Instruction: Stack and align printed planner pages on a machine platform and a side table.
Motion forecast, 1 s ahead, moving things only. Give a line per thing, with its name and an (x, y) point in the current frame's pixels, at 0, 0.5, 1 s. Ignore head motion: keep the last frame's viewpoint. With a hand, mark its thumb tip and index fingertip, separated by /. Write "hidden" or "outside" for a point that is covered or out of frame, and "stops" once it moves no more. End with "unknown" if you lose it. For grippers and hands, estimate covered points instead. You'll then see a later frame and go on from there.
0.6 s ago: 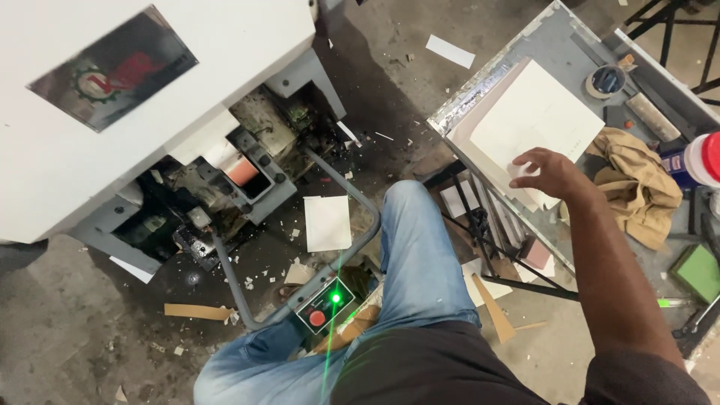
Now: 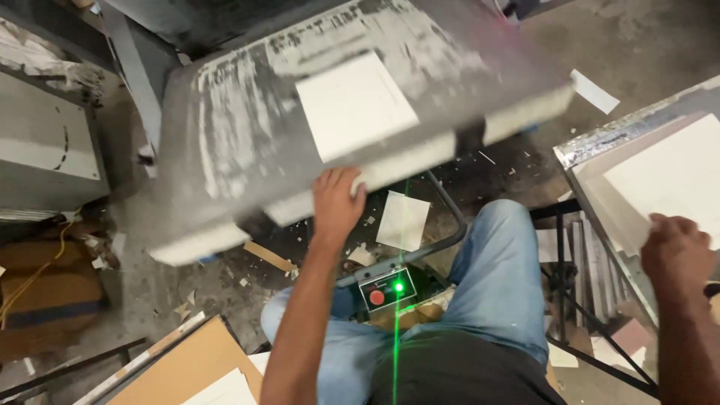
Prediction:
white printed planner page: (356, 107) (363, 142) (289, 219)
white printed planner page: (675, 183) (687, 128) (404, 133)
left hand: (363, 190)/(356, 171) (363, 189)/(371, 160) (258, 253)/(258, 226)
right hand: (662, 231)/(655, 227) (678, 193)/(669, 185) (449, 180)/(429, 170)

